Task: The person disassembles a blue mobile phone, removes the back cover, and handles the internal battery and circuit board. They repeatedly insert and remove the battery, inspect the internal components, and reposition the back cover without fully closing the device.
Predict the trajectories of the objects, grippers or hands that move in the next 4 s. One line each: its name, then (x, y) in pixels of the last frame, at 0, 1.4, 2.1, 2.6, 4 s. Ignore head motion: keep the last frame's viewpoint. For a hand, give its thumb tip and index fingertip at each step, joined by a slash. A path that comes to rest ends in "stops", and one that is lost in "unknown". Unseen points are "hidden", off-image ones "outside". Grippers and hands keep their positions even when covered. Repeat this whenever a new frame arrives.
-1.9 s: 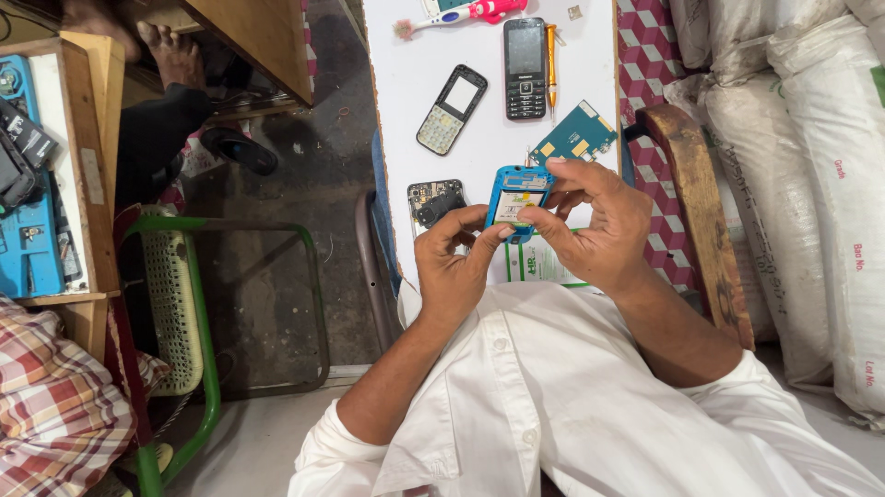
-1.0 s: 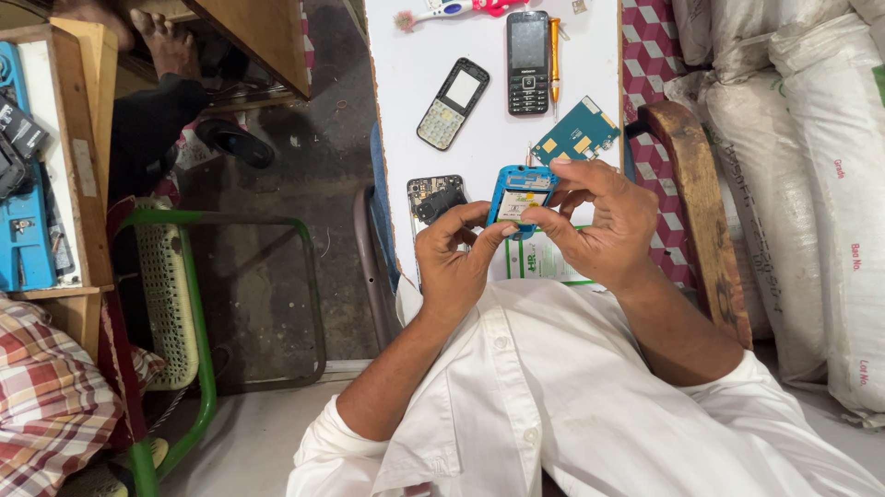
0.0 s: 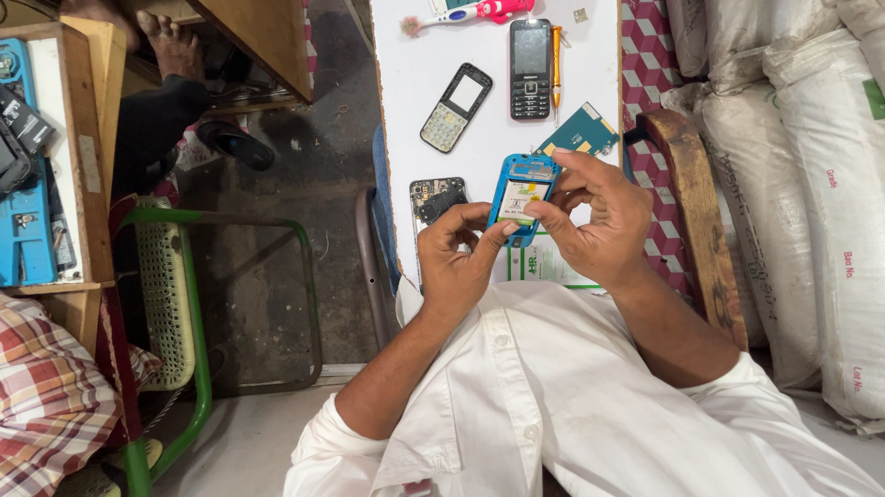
right hand: (529, 205)/(559, 152) (529, 215)/(557, 165) (526, 220)/(558, 169) (527, 212)/(559, 158) (528, 215)/(558, 160)

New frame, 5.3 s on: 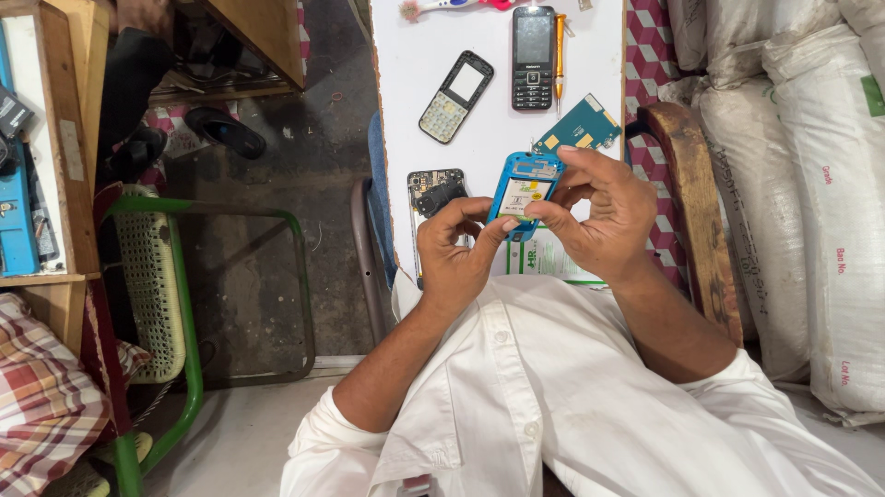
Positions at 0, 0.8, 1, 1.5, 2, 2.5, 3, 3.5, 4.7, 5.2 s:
right hand: (531, 206)/(563, 148) (516, 220)/(555, 143) (512, 222)/(552, 139) (510, 216)/(534, 144) (512, 218)/(541, 145) (536, 204)/(553, 143) (534, 197)/(542, 162) (536, 201)/(548, 165) stops

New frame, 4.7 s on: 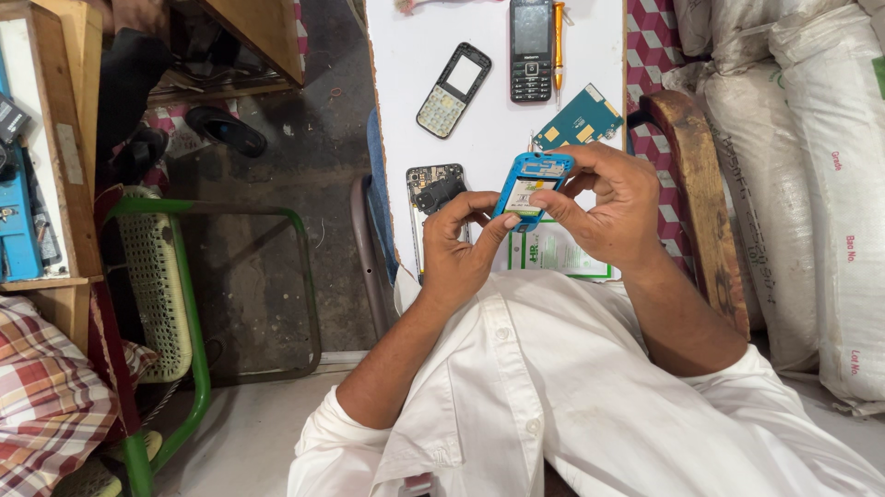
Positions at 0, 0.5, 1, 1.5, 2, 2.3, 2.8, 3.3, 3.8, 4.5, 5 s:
blue mobile phone: (532, 191) (532, 191) (533, 191) (533, 191) (534, 191) (534, 192) (530, 191) (520, 190) (523, 190) (532, 188) (603, 179)
left hand: (515, 219)/(508, 202) (515, 219)/(508, 202) (515, 218)/(508, 201) (516, 219)/(509, 202) (516, 218)/(508, 203) (516, 219)/(508, 204) (515, 216)/(506, 207) (508, 211)/(498, 211) (512, 211)/(502, 212) (532, 235)/(519, 195) (591, 273)/(610, 218)
right hand: (535, 194)/(545, 156) (536, 194)/(546, 156) (538, 193)/(548, 158) (538, 193)/(546, 159) (540, 194)/(548, 160) (542, 195)/(548, 158) (536, 192)/(553, 145) (519, 215)/(549, 137) (518, 208)/(531, 136) (529, 209)/(537, 136) (597, 153)/(581, 119)

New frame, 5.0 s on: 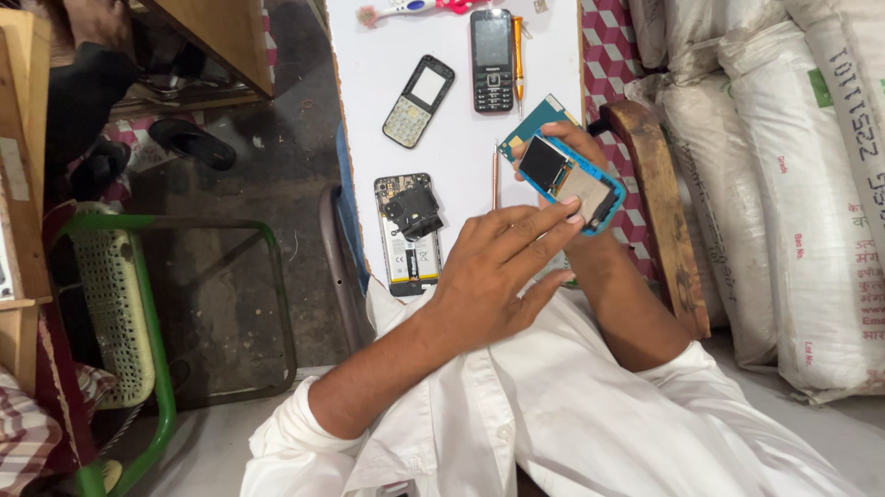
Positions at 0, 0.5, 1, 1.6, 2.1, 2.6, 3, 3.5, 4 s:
blue mobile phone: (570, 184) (561, 193) (556, 201) (547, 207) (548, 201) (563, 202) (557, 206) (549, 206) (546, 204)
left hand: (562, 275)/(576, 220) (543, 230)/(536, 196) (509, 235)/(510, 178) (501, 239)/(500, 189) (552, 253)/(544, 202) (527, 240)/(521, 229) (512, 245)/(526, 233) (505, 238)/(516, 226) (502, 232)/(515, 225)
right hand: (564, 159)/(549, 126) (599, 218)/(516, 161) (593, 192)/(508, 171) (574, 196)/(502, 182) (568, 190)/(508, 175) (593, 201)/(516, 187) (584, 208)/(503, 190) (577, 197)/(500, 188) (579, 204)/(497, 183)

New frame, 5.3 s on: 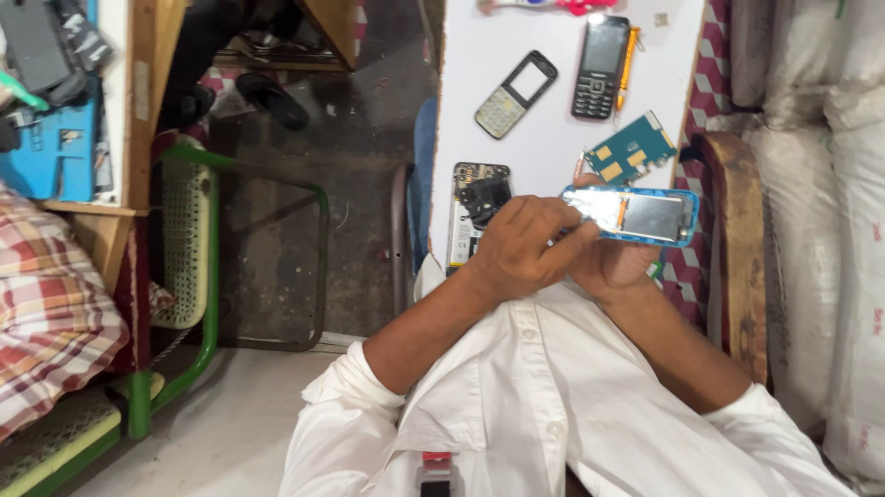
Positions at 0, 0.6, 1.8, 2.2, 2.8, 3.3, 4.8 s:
blue mobile phone: (629, 215) (628, 219) (624, 206) (620, 197) (617, 195) (617, 196) (638, 212)
right hand: (665, 219)/(582, 189) (652, 205)/(581, 183) (647, 194)/(580, 170) (648, 185)/(581, 161) (646, 187)/(581, 159) (649, 189)/(579, 159) (663, 217)/(588, 182)

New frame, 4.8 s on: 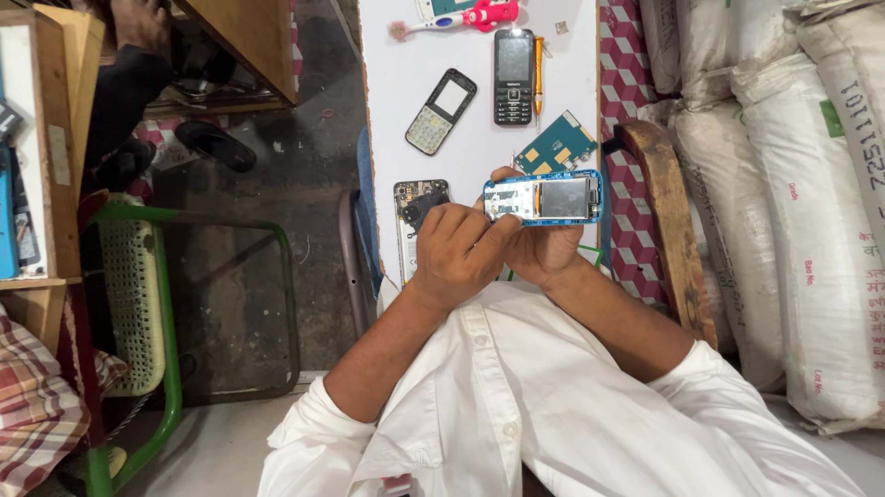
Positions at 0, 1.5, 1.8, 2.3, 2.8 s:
blue mobile phone: (542, 199) (533, 245) (521, 241) (464, 186) (470, 186)
left hand: (499, 229)/(515, 214) (511, 256)/(542, 212) (505, 255)/(525, 216) (462, 203)/(460, 166) (471, 200)/(460, 166)
right hand: (565, 200)/(497, 177) (514, 251)/(481, 234) (512, 234)/(487, 235) (516, 184)/(478, 196) (481, 206)/(482, 171)

